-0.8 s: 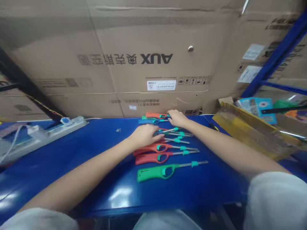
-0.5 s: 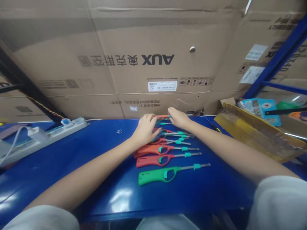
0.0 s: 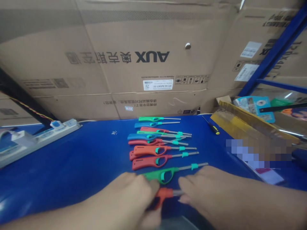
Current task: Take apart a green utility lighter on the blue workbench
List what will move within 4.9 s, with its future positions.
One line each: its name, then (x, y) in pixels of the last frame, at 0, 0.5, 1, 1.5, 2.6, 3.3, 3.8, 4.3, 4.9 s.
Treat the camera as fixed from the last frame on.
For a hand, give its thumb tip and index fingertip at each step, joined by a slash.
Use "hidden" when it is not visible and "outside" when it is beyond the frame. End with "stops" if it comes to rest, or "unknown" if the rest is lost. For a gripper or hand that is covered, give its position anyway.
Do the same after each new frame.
green utility lighter: (153, 119) (153, 119) (153, 119) (153, 119) (159, 132) hidden hidden outside (154, 171)
orange utility lighter: (164, 194) (156, 137) (151, 139) (144, 143) stops
blue utility lighter: (145, 125) (145, 125) (151, 132) (155, 180) hidden (146, 120) stops
left hand: (156, 206)/(153, 207) (157, 143)/(154, 138) (154, 136)/(150, 127) (154, 188)/(146, 191) (159, 138)/(155, 129) outside (174, 217)/(169, 218) unknown
right hand: (187, 199)/(196, 203) (162, 124)/(161, 124) (159, 130)/(160, 126) (188, 182)/(192, 188) (165, 135)/(165, 133) outside (180, 224)/(188, 218) outside (185, 154)/(187, 157)

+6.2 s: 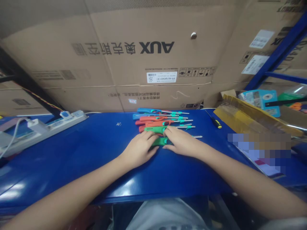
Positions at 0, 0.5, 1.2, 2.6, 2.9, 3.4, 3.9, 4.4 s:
green utility lighter: (161, 141) (164, 151) (164, 138) (154, 134) (152, 134) (154, 139) (152, 137) (152, 136)
green utility lighter: (156, 130) (165, 136) stops
left hand: (158, 146)/(160, 140) (159, 155)/(161, 150) (160, 144)/(160, 137) (160, 139)/(160, 139) (160, 138)/(157, 141) (153, 141)/(153, 143) (150, 141)/(152, 141) (148, 142)/(153, 139)
right hand: (164, 148)/(166, 139) (165, 157)/(166, 149) (172, 141)/(174, 141) (169, 140)/(163, 137) (166, 142)/(163, 142) (165, 144)/(161, 141) (166, 142)/(165, 148) (166, 142)/(163, 146)

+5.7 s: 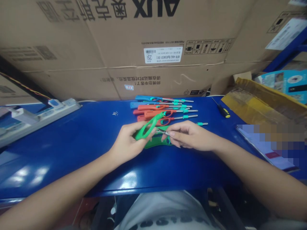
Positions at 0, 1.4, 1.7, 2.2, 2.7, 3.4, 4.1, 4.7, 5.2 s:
green utility lighter: (150, 127) (154, 135) (157, 138) (157, 137) (155, 132) (155, 133) (156, 137) (156, 130) (154, 125)
metal lighter nozzle with wires: (166, 133) (178, 132) (181, 136) (177, 137) (167, 135) (166, 136) (170, 136) (174, 137) (167, 129)
left hand: (153, 132)/(153, 135) (148, 136)/(155, 135) (150, 138)/(159, 136) (161, 143)/(160, 138) (160, 136)/(158, 137) (161, 139)/(159, 136) (160, 139)/(156, 142) (164, 144)/(163, 135) (162, 142)/(163, 130)
right hand: (167, 134)/(172, 143) (166, 137)/(169, 143) (167, 139)/(168, 144) (165, 141)/(166, 143) (166, 139)/(162, 138) (165, 139)/(163, 136) (168, 138)/(165, 138) (166, 140)/(173, 144) (172, 124)/(177, 134)

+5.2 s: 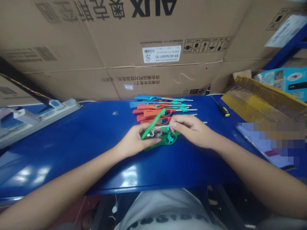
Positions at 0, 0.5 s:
green utility lighter: (153, 125) (143, 112)
metal lighter nozzle with wires: (166, 128) (181, 113)
left hand: (162, 141)/(162, 129) (153, 127)/(151, 124)
right hand: (171, 123)/(176, 133) (182, 110)/(187, 121)

